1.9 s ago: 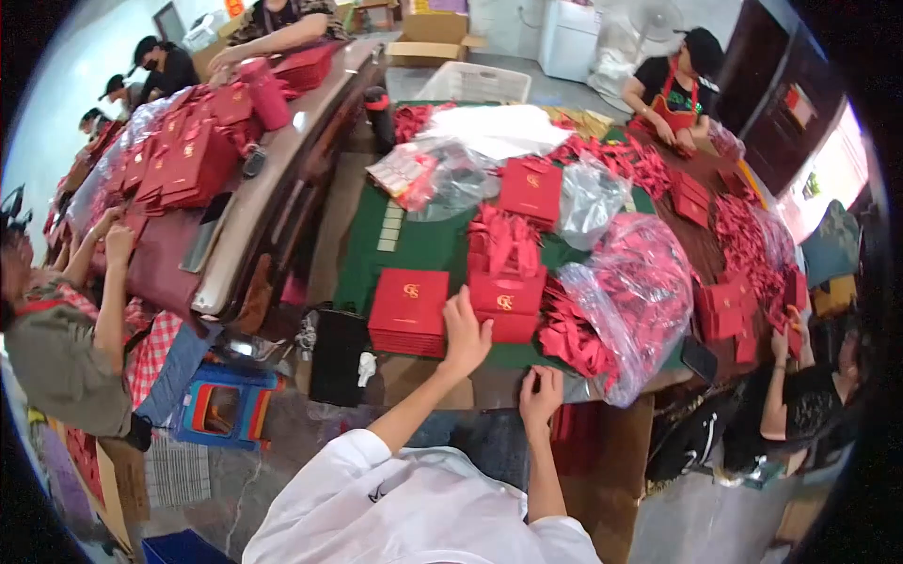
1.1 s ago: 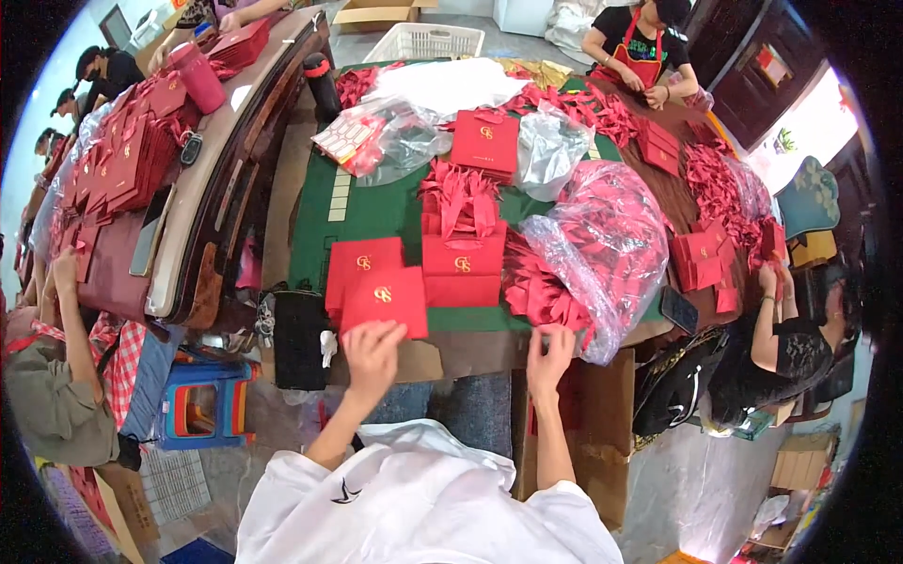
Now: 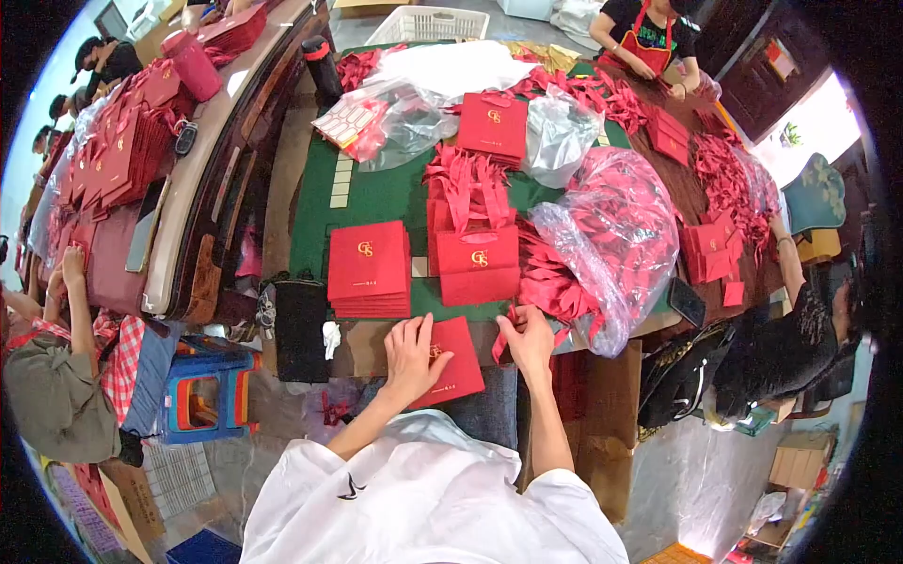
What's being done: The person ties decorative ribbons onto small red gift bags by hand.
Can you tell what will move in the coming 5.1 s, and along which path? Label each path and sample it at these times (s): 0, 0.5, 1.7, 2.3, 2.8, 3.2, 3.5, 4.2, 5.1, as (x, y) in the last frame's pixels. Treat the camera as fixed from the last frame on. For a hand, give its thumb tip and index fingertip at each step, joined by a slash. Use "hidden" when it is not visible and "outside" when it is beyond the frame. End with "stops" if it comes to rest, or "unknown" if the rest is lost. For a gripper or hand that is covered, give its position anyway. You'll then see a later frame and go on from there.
red gift bag with gold logo: (446, 362) (455, 364) (457, 368) (462, 366) (452, 361) (459, 360) (466, 348) stops
red ribbon: (502, 343) (548, 349) (475, 341) (490, 362) (501, 368) (496, 353) (498, 341) (498, 341) (494, 323)
left hand: (450, 356)/(433, 318) (462, 354)/(454, 328) (460, 343)/(470, 335) (476, 350)/(476, 344) (480, 353)/(479, 350) (475, 339)/(471, 333) (480, 322)/(476, 315) (486, 368)/(488, 366) (456, 349)/(458, 344)
right hand: (506, 318)/(517, 318) (491, 331)/(492, 328) (477, 345)/(484, 345) (491, 339)/(492, 337) (487, 331)/(485, 332) (506, 326)/(509, 327) (494, 370)/(504, 370) (514, 320)/(513, 329) (466, 353)/(470, 345)

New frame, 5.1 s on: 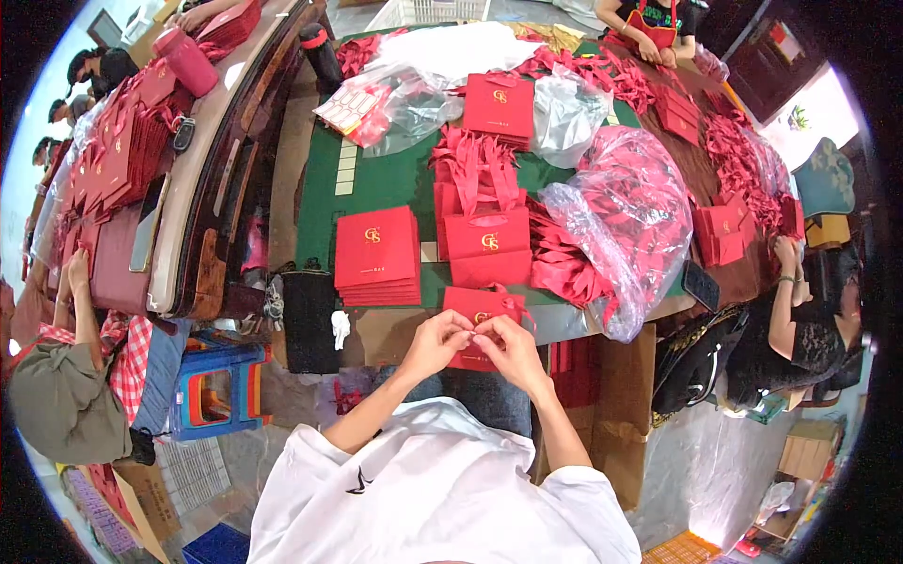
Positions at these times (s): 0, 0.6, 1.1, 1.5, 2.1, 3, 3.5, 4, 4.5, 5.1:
red gift bag with gold logo: (480, 326) (478, 333) (485, 339) (491, 344) (491, 348) (485, 356) (485, 363) (487, 363) (489, 358) (505, 344)
red ribbon: (505, 307) (510, 306) (517, 313) (521, 315) (529, 328) (489, 349) (492, 357) (493, 363) (491, 357) (510, 329)
left hand: (467, 334)/(469, 330) (460, 316)/(459, 290) (464, 317)/(466, 306) (466, 314)/(468, 309) (477, 324)/(473, 318) (482, 330)/(478, 323) (482, 315)/(471, 310) (485, 315)/(478, 311) (495, 319)/(495, 318) (495, 344)/(487, 312)
right hand: (478, 339)/(482, 330) (481, 325)/(485, 320) (482, 322)/(486, 321) (481, 325)/(485, 328) (482, 330)/(489, 325) (492, 300)/(493, 304) (494, 316)/(506, 311) (505, 313)/(507, 308) (505, 317)/(500, 311) (530, 302)/(525, 301)

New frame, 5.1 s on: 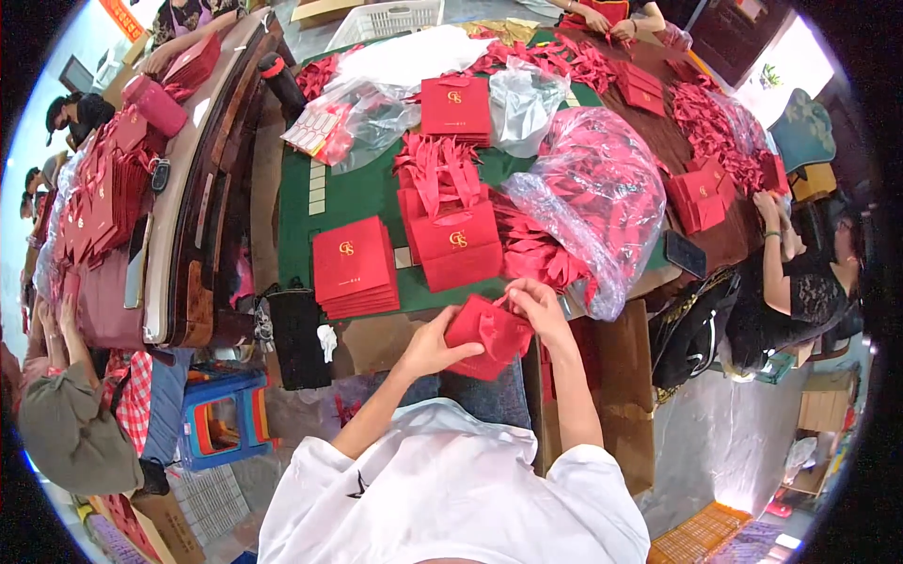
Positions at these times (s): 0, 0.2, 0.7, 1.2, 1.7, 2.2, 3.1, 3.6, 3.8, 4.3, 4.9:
red gift bag with gold logo: (487, 338) (482, 338) (458, 338) (445, 340) (450, 349) (450, 349) (457, 353) (458, 352) (457, 352) (464, 348) (465, 350)
red ribbon: (491, 323) (498, 291) (489, 278) (443, 286) (440, 289) (442, 288) (453, 292) stops
red ribbon: hidden hidden hidden hidden (578, 287) (556, 301) (549, 321) (472, 330) stops
left hand: (477, 340)/(466, 310) (463, 353)/(458, 317) (441, 352)/(428, 321) (465, 388)/(470, 340) (460, 347)/(455, 317) (450, 344)/(435, 309) (456, 334)/(448, 314) (457, 330)/(452, 318) (458, 332)/(456, 321) (462, 332)/(464, 323) (465, 329)/(465, 322)
right hand: (507, 294)/(502, 293) (514, 276)/(509, 276) (513, 270)/(532, 258) (460, 318)/(461, 295) (560, 297)/(567, 293) (550, 309)/(557, 308) (556, 392)/(571, 390) (478, 331)/(483, 326) (475, 330)/(481, 327) (476, 328)/(482, 326) (481, 324)/(485, 317)

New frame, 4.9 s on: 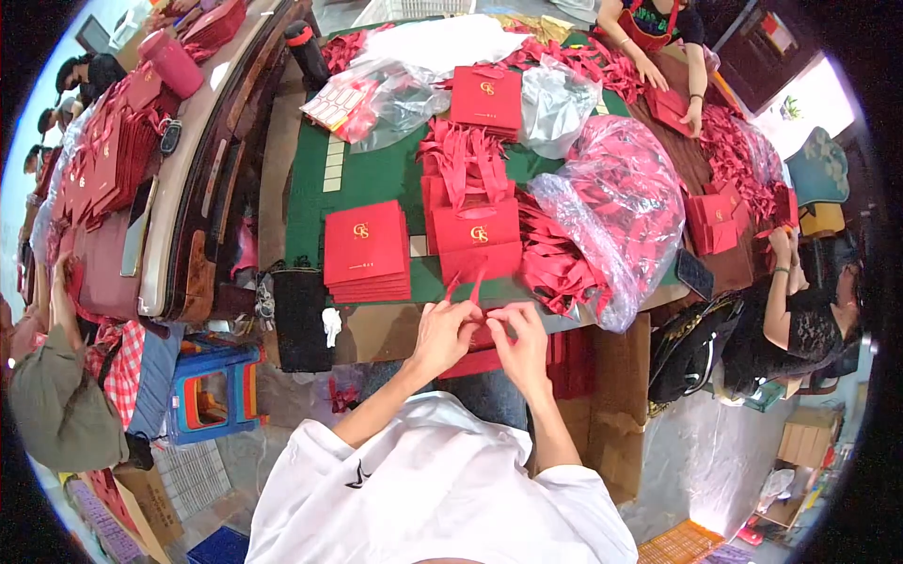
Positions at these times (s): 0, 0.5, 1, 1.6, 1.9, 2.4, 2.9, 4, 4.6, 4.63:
red gift bag with gold logo: (473, 347) (467, 343) (471, 350) (468, 324) (478, 331) (475, 328) (475, 328) (478, 338) stops
red ribbon: (466, 283) (474, 289) (482, 301) (490, 268) (494, 276) (482, 277) (482, 277) (484, 283) (491, 291) (491, 291)
red ribbon: (487, 324) (501, 345) (509, 314) (508, 315) (514, 329) (503, 335) (469, 337) (506, 306) (516, 315) (516, 315)
left hand: (475, 325)/(477, 318) (485, 335)/(491, 331) (499, 339)/(490, 334) (489, 293)/(481, 289) (493, 301)/(490, 294) (486, 351)/(488, 352) (467, 336)/(461, 328) (454, 310)/(454, 305) (464, 321)/(465, 316) (464, 321)/(465, 315)
right hand: (494, 322)/(497, 316) (500, 325)/(497, 320) (517, 283)/(516, 285) (517, 335)/(525, 332) (517, 297)/(515, 308) (520, 310)/(527, 310) (469, 350)/(473, 331) (475, 324)/(479, 321) stops

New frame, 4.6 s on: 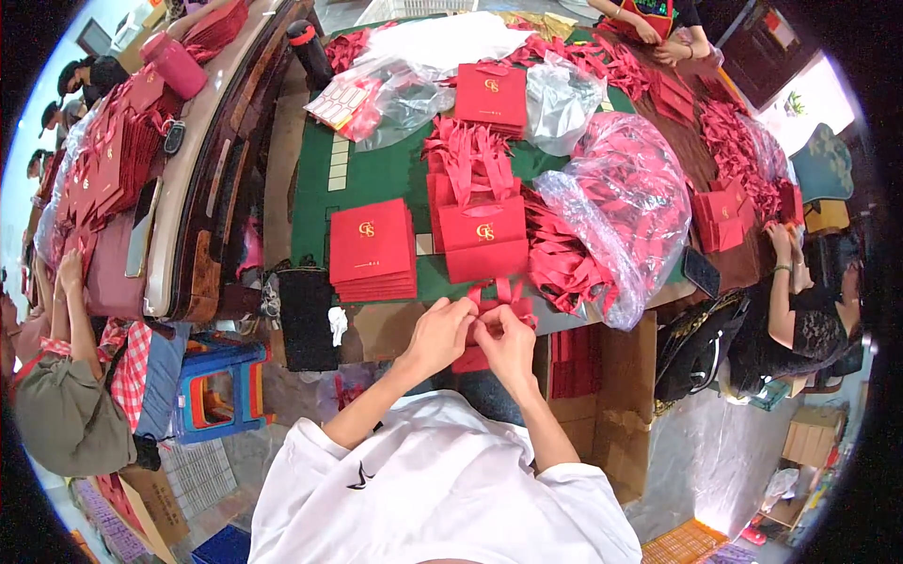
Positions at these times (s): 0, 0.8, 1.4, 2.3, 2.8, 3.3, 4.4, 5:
red gift bag with gold logo: (484, 340) (492, 339) (491, 344) (488, 345) (491, 342) (508, 348) (480, 241) (486, 247)
red ribbon: (497, 289) (485, 296) (488, 290) (494, 292) (495, 287) (518, 302) (475, 191) (482, 200)
red ribbon: (522, 313) (505, 337) (505, 326) (494, 328) (500, 329) (512, 327) (479, 210) (484, 221)
red ribbon: hidden hidden hidden hidden hidden hidden (553, 295) (517, 303)
left hand: (470, 319)/(470, 314) (482, 330)/(478, 325) (479, 304)/(465, 299) (490, 303)/(484, 302) (496, 310)/(491, 304) (496, 362)/(481, 316) (465, 249)/(438, 225) (475, 289)/(457, 269)
right hand: (478, 325)/(487, 319) (488, 316)/(488, 314) (524, 273)/(530, 276) (502, 307)/(505, 301) (504, 300)/(506, 297) (538, 272)/(539, 279) (548, 306)/(553, 295) (505, 327)/(507, 322)

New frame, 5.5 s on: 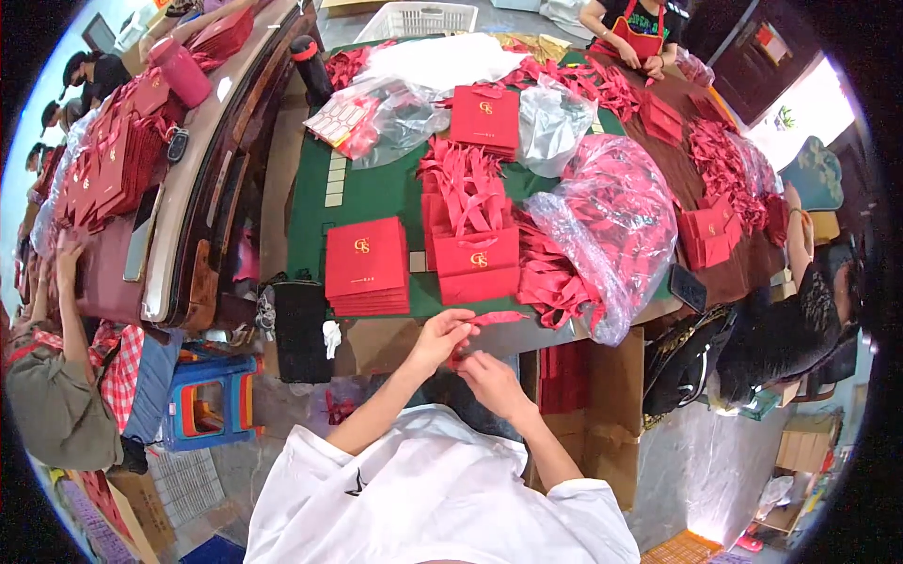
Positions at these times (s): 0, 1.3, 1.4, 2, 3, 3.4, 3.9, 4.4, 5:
red gift bag with gold logo: (364, 255) (390, 294) (396, 301) (417, 328) (450, 357) (452, 356) (454, 358) (459, 358) (447, 359)
red ribbon: (483, 321) (466, 383) (466, 383) (466, 381) (464, 341) (466, 341) (466, 339) (476, 359) (482, 346)
left hand: (469, 327)/(472, 316) (412, 337)/(417, 310) (418, 344)/(423, 317) (422, 326)/(406, 290) (443, 345)/(449, 336) (448, 344)/(455, 337) (448, 344)/(455, 337) (465, 347)/(466, 341) (471, 351)/(473, 345)
right hand: (467, 375)/(465, 369) (498, 327)/(487, 327) (497, 327)/(487, 327) (483, 342)/(482, 334) (466, 345)/(472, 344) (467, 345)/(472, 344) (467, 343)/(474, 342) (485, 334)/(484, 328) (479, 342)/(480, 340)

